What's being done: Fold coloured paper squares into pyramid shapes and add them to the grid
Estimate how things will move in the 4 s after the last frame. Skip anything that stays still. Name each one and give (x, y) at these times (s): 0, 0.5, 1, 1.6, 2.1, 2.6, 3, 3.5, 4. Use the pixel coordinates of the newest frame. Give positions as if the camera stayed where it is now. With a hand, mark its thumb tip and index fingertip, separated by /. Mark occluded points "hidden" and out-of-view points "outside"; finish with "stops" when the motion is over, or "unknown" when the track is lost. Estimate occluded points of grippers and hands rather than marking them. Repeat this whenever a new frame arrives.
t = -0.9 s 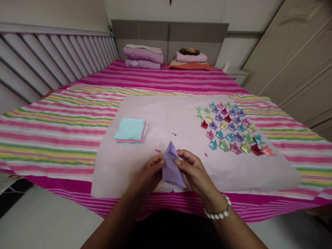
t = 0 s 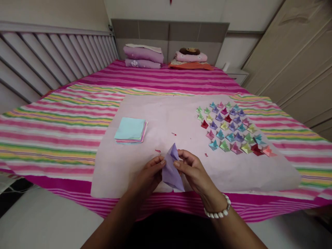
purple paper square: (171, 168) (169, 166) (169, 167) (170, 168) (170, 168) (170, 168) (170, 168) (169, 159) (166, 164)
left hand: (168, 161)/(167, 164) (167, 159)/(166, 161) (167, 159)/(165, 161) (166, 160)/(165, 162) (167, 160)/(166, 161) (167, 159)/(166, 162) (167, 160)/(167, 162) (172, 163)/(169, 154) (169, 167)/(167, 157)
right hand: (173, 162)/(172, 157) (176, 161)/(179, 162) (173, 164)/(174, 162) (174, 163)/(174, 163) (175, 163)/(174, 164) (179, 164)/(175, 164) (175, 164)/(174, 165) (174, 163)/(170, 150) (175, 165)/(167, 161)

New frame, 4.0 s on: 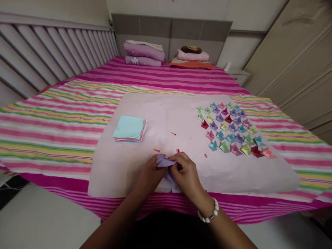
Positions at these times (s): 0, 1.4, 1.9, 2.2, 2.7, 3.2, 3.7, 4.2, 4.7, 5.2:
purple paper square: (165, 165) (171, 160) (167, 155) (166, 155) (166, 156) (169, 161) (167, 160) (170, 160) (172, 156) (174, 156)
left hand: (168, 168)/(167, 158) (168, 164)/(171, 161) (166, 161)/(164, 164) (164, 160)/(163, 164) (164, 162)/(162, 165) (161, 166)/(165, 163) (164, 163)/(166, 159) (166, 162)/(167, 160) (166, 164)/(163, 166) (165, 164)/(162, 167)
right hand: (174, 165)/(166, 161) (172, 158)/(173, 160) (170, 166)/(171, 158) (174, 161)/(177, 147) (176, 164)/(178, 158) (176, 167)/(173, 161) (171, 163)/(173, 165) (171, 160)/(172, 159) (174, 154)/(173, 154) (173, 158)/(174, 154)

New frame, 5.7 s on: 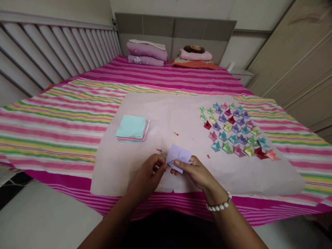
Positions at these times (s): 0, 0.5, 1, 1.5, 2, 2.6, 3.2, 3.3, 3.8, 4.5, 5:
purple paper square: (178, 157) (178, 157) (177, 158) (177, 159) (176, 158) (175, 158) (172, 160) (172, 160) (173, 162) (170, 156) (165, 152)
left hand: (167, 165)/(165, 168) (166, 166)/(164, 168) (166, 161)/(163, 164) (167, 162)/(164, 166) (166, 160)/(164, 169) (166, 160)/(163, 169) (167, 161)/(167, 156) (167, 162)/(167, 161) (166, 170)/(166, 168) (171, 171)/(167, 171) (166, 164)/(164, 166)
right hand: (174, 161)/(171, 165) (175, 162)/(172, 163) (173, 165)/(170, 161) (170, 168)/(168, 159) (168, 170)/(165, 161) (170, 168)/(167, 161) (175, 155)/(174, 164) (175, 159)/(173, 161) (174, 175)/(182, 137) (175, 158)/(175, 155) (175, 155)/(173, 161)

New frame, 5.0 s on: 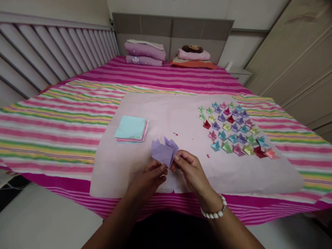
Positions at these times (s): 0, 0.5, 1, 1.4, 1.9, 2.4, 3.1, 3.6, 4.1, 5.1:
purple paper square: (164, 152) (166, 152) (167, 151) (167, 152) (167, 154) (167, 152) (164, 152) (164, 153) (170, 158) (170, 164)
left hand: (165, 165)/(163, 167) (165, 166)/(167, 167) (161, 167)/(150, 149) (169, 176)/(168, 165) (167, 167)/(167, 163) (152, 149)/(156, 142) (163, 154)/(163, 159) (169, 163)/(170, 158) (168, 162)/(158, 160) (164, 157)/(163, 151)
right hand: (174, 156)/(172, 162) (170, 158)/(171, 164) (173, 155)/(173, 163) (173, 155)/(173, 161) (174, 156)/(175, 156) (178, 153)/(179, 150) (177, 167)/(174, 160) (175, 159)/(180, 160) (173, 159)/(175, 152) (176, 152)/(174, 162)

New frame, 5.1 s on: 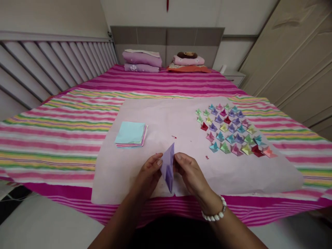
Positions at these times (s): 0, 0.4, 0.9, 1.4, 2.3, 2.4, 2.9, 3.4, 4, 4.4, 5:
purple paper square: (169, 167) (169, 168) (170, 167) (171, 164) (170, 162) (170, 162) (176, 158) (179, 164) (176, 163) (170, 156) (173, 158)
left hand: (163, 160)/(162, 155) (164, 162)/(164, 157) (165, 162)/(165, 158) (167, 162)/(164, 155) (164, 168)/(164, 154) (164, 169)/(164, 154) (167, 159)/(165, 149) (168, 165)/(170, 159) (164, 163)/(162, 167) (160, 158)/(158, 162) (167, 163)/(157, 151)
right hand: (173, 155)/(173, 164) (172, 157)/(173, 160) (173, 158)/(173, 156) (169, 165)/(169, 163) (170, 164)/(166, 163) (170, 164)/(167, 164) (172, 157)/(170, 153) (169, 163)/(173, 161) (167, 160)/(166, 164) (172, 154)/(168, 160) (172, 162)/(174, 166)

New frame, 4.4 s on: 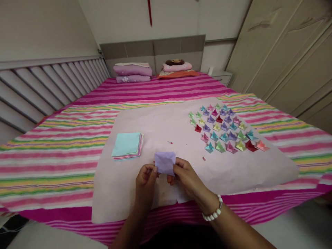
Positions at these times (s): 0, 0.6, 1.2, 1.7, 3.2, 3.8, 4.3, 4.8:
purple paper square: (165, 163) (169, 165) (171, 168) (172, 167) (168, 168) (168, 172) (166, 168) (172, 173)
left hand: (157, 167)/(156, 171) (164, 172)/(153, 160) (164, 173)/(168, 172) (164, 171)/(168, 172) (168, 174)/(166, 163) (166, 168)/(168, 169) (170, 170)/(164, 164) (169, 174)/(164, 173)
right hand: (167, 162)/(164, 169) (168, 170)/(171, 173) (171, 175)/(171, 175) (174, 173)/(171, 161) (171, 172)/(169, 164) (170, 173)/(176, 174) (172, 167)/(174, 169) (173, 163)/(175, 170)

